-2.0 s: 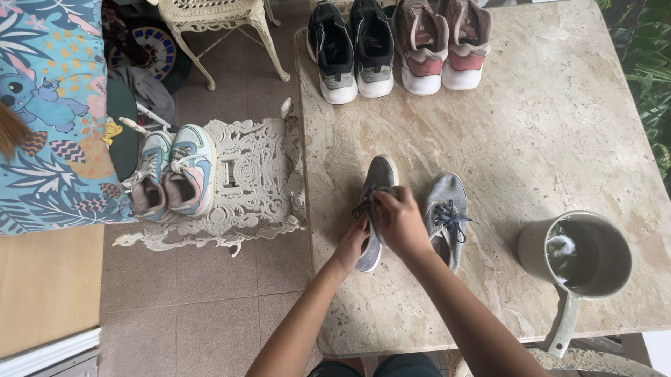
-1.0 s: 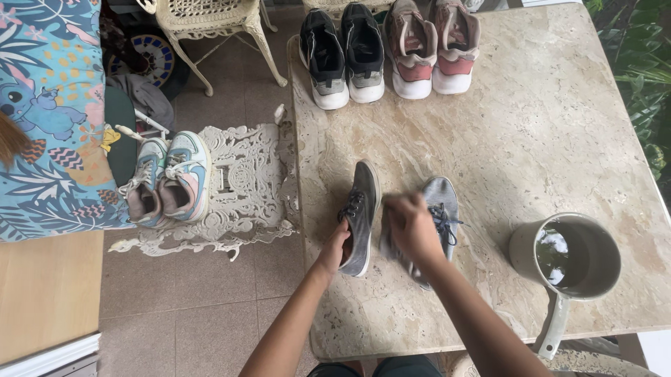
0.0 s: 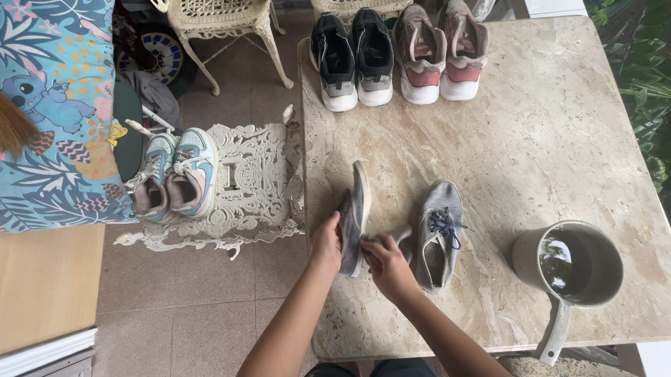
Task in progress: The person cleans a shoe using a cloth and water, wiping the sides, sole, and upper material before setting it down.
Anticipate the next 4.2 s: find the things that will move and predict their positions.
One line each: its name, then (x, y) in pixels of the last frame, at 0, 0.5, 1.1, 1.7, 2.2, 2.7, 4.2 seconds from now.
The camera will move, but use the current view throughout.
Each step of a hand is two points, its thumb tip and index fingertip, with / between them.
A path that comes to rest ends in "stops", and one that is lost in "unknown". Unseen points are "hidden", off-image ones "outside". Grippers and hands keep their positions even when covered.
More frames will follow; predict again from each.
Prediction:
gray canvas shoe with navy laces: (354, 218) (344, 221) (356, 217) (348, 224) (345, 225) (340, 222) (353, 248)
gray cloth: (384, 243) (379, 242) (381, 235) (388, 231) (386, 228) (385, 229) (368, 232)
left hand: (335, 212)/(349, 218) (346, 227)/(337, 232) (352, 223)/(351, 228) (357, 233)/(363, 227) (347, 228)/(345, 237) (339, 224)/(341, 231) (353, 219)/(356, 224)
right hand: (369, 254)/(363, 242) (377, 239)/(375, 223) (381, 229)/(380, 213) (382, 220)/(379, 207) (383, 215)/(376, 200) (389, 219)/(373, 208) (364, 249)/(357, 232)

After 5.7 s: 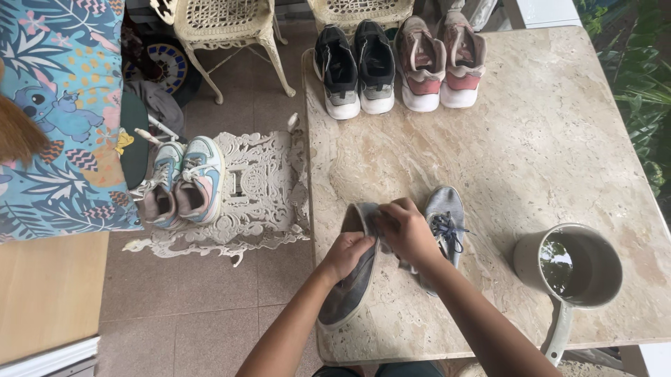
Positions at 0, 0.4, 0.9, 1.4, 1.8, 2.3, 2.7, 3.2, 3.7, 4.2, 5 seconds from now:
gray canvas shoe with navy laces: (349, 264) (333, 251) (345, 241) (343, 244) (344, 245) (322, 240) (297, 222) (264, 188) (253, 173) (236, 174) (236, 174)
gray cloth: (382, 226) (399, 247) stops
left hand: (370, 238)/(372, 253) (363, 262)/(356, 260) (344, 258)/(343, 256) (351, 260)/(341, 232) (338, 239)/(337, 225) (313, 242)/(300, 230) (300, 226)/(288, 219) (267, 208)/(252, 195) (228, 195)/(229, 188) (235, 195)/(237, 188) (377, 254)/(380, 243)
right hand: (379, 219)/(379, 207) (393, 227)/(393, 228) (376, 271)/(383, 267) (365, 273)/(377, 261) (364, 279)/(370, 266) (337, 269)/(348, 244) (322, 251)/(334, 237) (300, 215)/(304, 214) (287, 202)/(291, 202) (286, 200)/(292, 197) (425, 261)/(428, 251)

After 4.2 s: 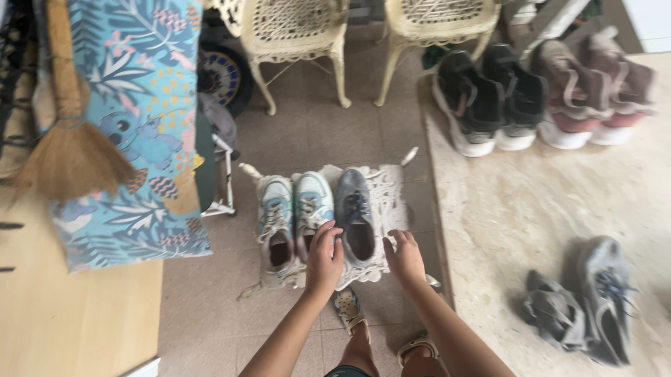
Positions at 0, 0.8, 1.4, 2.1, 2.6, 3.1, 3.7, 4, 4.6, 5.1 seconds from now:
gray canvas shoe with navy laces: (605, 298) (605, 298) (564, 277) (615, 305) (615, 305) (588, 291) (563, 281) (536, 271) (543, 275) (528, 275)
gray cloth: (554, 311) (554, 311) (544, 312) (530, 298) outside (602, 294) (597, 294) (583, 290) (607, 292) (585, 278)
left hand: (339, 239)/(340, 231) (519, 314)/(521, 301) (527, 330)/(529, 315) (481, 321)/(479, 300) (556, 299)/(562, 280) (539, 285)/(564, 260) (516, 283)/(513, 264) (533, 290)/(512, 282) (527, 275)/(508, 271) (503, 270)/(496, 264)
right hand: (386, 239)/(389, 234) (572, 321)/(575, 309) (555, 309)/(563, 295) (529, 301)/(542, 270) outside (574, 288)/(604, 250) (573, 289)/(591, 257) (560, 284)/(581, 254) (587, 279)/(591, 252) (544, 292)/(551, 264)

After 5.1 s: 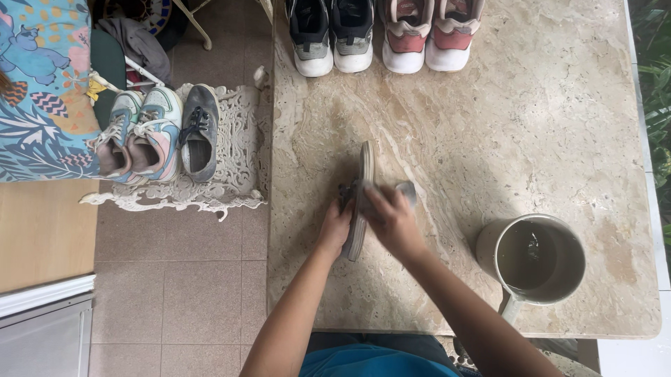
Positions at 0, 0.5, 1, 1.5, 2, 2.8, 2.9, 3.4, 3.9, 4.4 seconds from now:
gray cloth: (384, 199) (379, 186) (392, 216) (391, 237) (423, 219) (390, 196) (401, 191) (404, 196) (400, 200) (393, 194)
left hand: (352, 200)/(355, 198) (357, 201)/(358, 197) (369, 204)/(370, 199) (369, 203)/(368, 204) (367, 204)/(348, 201) (368, 198)/(346, 196) (364, 198)/(341, 199) (374, 191)/(361, 204) (364, 198)/(366, 201) (365, 199)/(366, 202)
right hand: (365, 216)/(365, 188) (372, 190)/(375, 163) (383, 225)/(384, 196) (382, 242)/(385, 217) (412, 215)/(431, 194) (381, 208)/(378, 187) (395, 199)/(395, 181) (398, 205)/(407, 180) (393, 202)/(393, 185) (387, 209)/(380, 195)

